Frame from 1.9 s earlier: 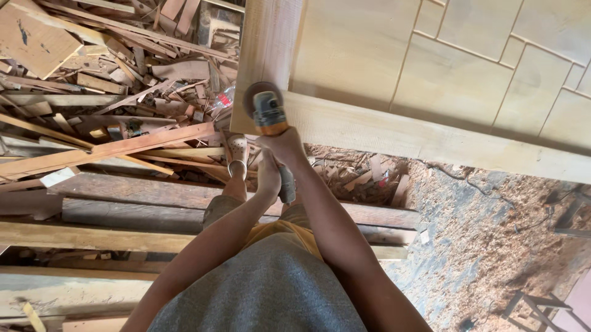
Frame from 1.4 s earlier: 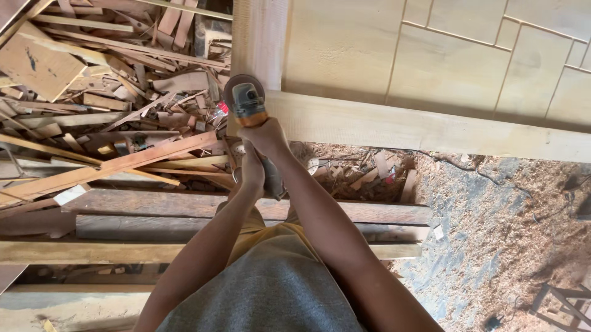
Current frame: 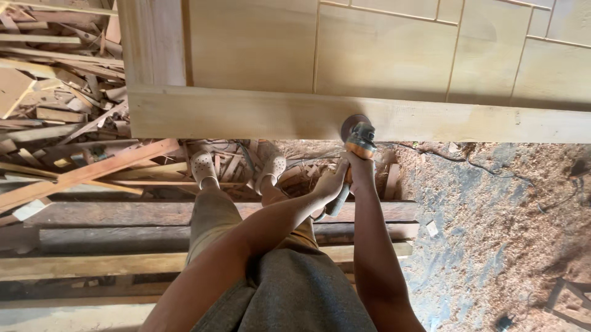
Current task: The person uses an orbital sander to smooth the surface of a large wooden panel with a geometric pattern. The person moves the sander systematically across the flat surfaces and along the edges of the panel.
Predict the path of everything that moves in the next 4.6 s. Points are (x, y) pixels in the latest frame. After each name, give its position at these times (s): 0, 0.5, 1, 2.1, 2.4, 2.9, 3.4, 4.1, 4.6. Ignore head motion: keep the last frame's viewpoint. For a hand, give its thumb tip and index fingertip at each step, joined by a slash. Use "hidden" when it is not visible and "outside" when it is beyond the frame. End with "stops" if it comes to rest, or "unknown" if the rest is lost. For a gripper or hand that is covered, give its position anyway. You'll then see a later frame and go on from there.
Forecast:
orange and grey disc sander: (356, 155) (283, 142) (198, 128) (299, 159) (265, 155) (179, 154) (264, 158) (250, 145) (376, 152)
left hand: (344, 162)/(342, 185) (268, 153)/(283, 178) (188, 148)/(213, 159) (284, 168)/(287, 192) (249, 166)/(257, 187) (172, 172)/(197, 183) (251, 172)/(260, 192) (245, 165)/(262, 174) (366, 166)/(366, 178)
right hand: (343, 154)/(345, 153) (269, 146)/(272, 145) (181, 139)/(190, 135) (279, 158)/(285, 154) (251, 159)/(258, 156) (161, 166)/(170, 156) (246, 166)/(253, 158) (231, 157)/(241, 148) (361, 157)/(364, 152)

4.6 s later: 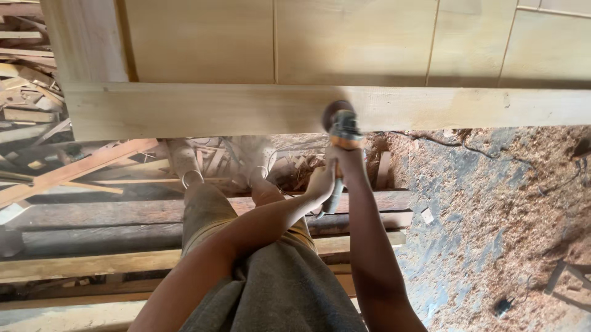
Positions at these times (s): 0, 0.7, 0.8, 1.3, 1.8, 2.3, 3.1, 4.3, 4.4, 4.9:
orange and grey disc sander: (344, 146) (288, 126) (270, 126) (176, 131) (269, 127) (392, 120) (327, 113) (328, 117) (298, 117) (365, 120)
left hand: (334, 161)/(337, 173) (277, 143)/(296, 160) (258, 145)/(278, 158) (176, 154)/(203, 148) (266, 149)/(285, 149) (382, 131)/(390, 147) (316, 123)/(332, 146) (315, 130)/(326, 153) (292, 136)/(306, 150) (356, 134)/(369, 151)
right hand: (328, 151)/(331, 147) (276, 135)/(280, 131) (257, 136)/(262, 132) (156, 148)/(174, 139) (260, 144)/(266, 137) (378, 127)/(379, 125) (313, 119)/(315, 119) (311, 121)/(315, 115) (286, 125)/(289, 121) (352, 129)/(355, 125)

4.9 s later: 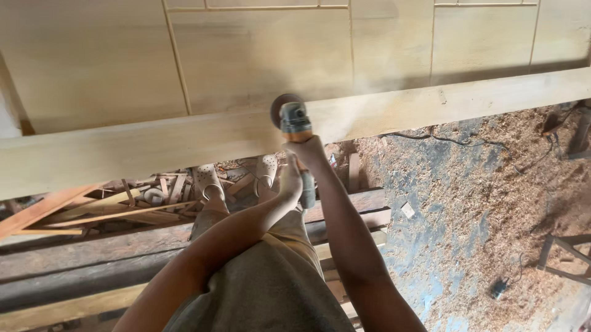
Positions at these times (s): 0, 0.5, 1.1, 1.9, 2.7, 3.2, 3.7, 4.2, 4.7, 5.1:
orange and grey disc sander: (298, 138) (385, 134) (307, 145) (254, 150) (406, 120) (408, 124) (353, 129) (270, 140) (339, 127) (422, 131)
left hand: (290, 154)/(307, 169) (370, 140)/(378, 160) (298, 161)/(314, 170) (252, 170)/(270, 166) (399, 131)/(411, 146) (402, 135)/(412, 153) (344, 140)/(360, 157) (268, 161)/(285, 154) (336, 144)/(335, 145) (417, 140)/(414, 155)
right hand: (285, 150)/(290, 144) (371, 137)/(372, 136) (294, 152)/(296, 148) (247, 168)/(252, 159) (391, 127)/(393, 125) (394, 128)/(394, 123) (341, 134)/(341, 132) (259, 155)/(263, 146) (329, 141)/(332, 135) (411, 135)/(410, 130)

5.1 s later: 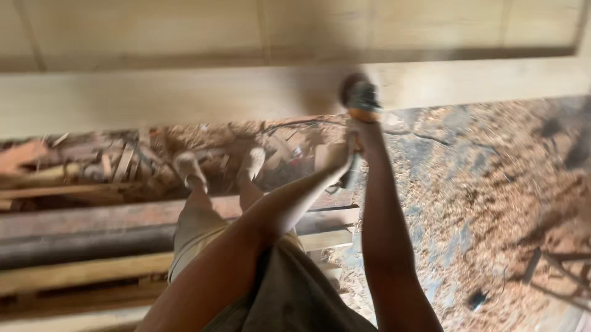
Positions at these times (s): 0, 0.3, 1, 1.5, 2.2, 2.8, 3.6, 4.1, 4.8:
orange and grey disc sander: (360, 120) (351, 137) (252, 138) (169, 144) (214, 140) (74, 151) (87, 139) (219, 135) (395, 132)
left hand: (349, 130)/(351, 148) (340, 146)/(347, 170) (240, 153)/(262, 170) (159, 165)/(191, 178) (199, 154)/(223, 175) (64, 171)/(110, 168) (90, 166)/(125, 158) (210, 155)/(238, 160) (382, 140)/(385, 166)
right hand: (349, 124)/(350, 119) (337, 140)/(340, 133) (234, 148)/(239, 142) (152, 159)/(164, 149) (196, 146)/(206, 139) (49, 168)/(62, 157) (61, 160)/(77, 147) (202, 152)/(211, 144) (380, 132)/(382, 126)

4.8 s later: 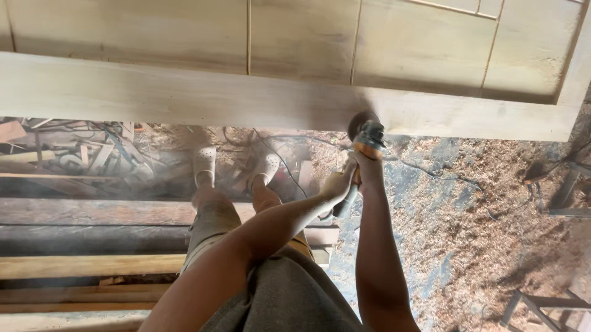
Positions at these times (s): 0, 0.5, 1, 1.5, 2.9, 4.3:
orange and grey disc sander: (365, 155) (299, 136) (237, 131) (216, 129) (341, 116) (417, 121)
left hand: (352, 162)/(353, 188) (283, 146)/(301, 168) (227, 150)/(247, 167) (209, 149)/(235, 151) (327, 126)/(341, 146) (406, 125)/(408, 148)
right hand: (350, 153)/(354, 148) (281, 139)/(284, 135) (223, 141)/(228, 133) (206, 144)/(216, 137) (328, 119)/(330, 119) (403, 120)/(404, 119)

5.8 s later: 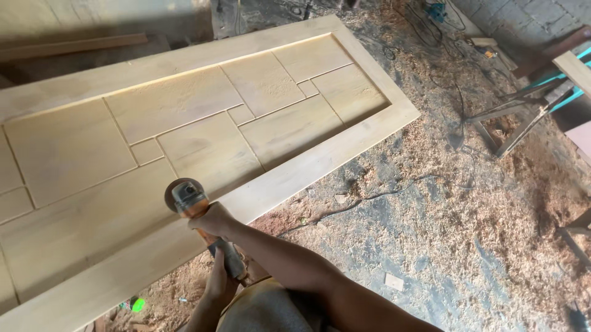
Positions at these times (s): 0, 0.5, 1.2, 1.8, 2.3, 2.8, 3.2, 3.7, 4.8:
orange and grey disc sander: (200, 219) (223, 211) (289, 231) (307, 209) (348, 166) (332, 181) (304, 201) (275, 221) (391, 138)
left hand: (218, 248)/(237, 249) (233, 246)/(251, 249) (286, 273)/(293, 279) (317, 258)/(314, 250) (285, 198)/(260, 198) (332, 223)/(322, 221) (339, 246)/(327, 231) (284, 237)/(295, 226) (393, 144)/(404, 154)
right hand: (189, 228)/(195, 221) (211, 222)/(217, 215) (279, 241)/(283, 236) (299, 207)/(298, 199) (343, 165)/(338, 160) (328, 185)/(323, 182) (298, 203)/(296, 201) (277, 234)/(274, 228) (385, 144)/(384, 145)

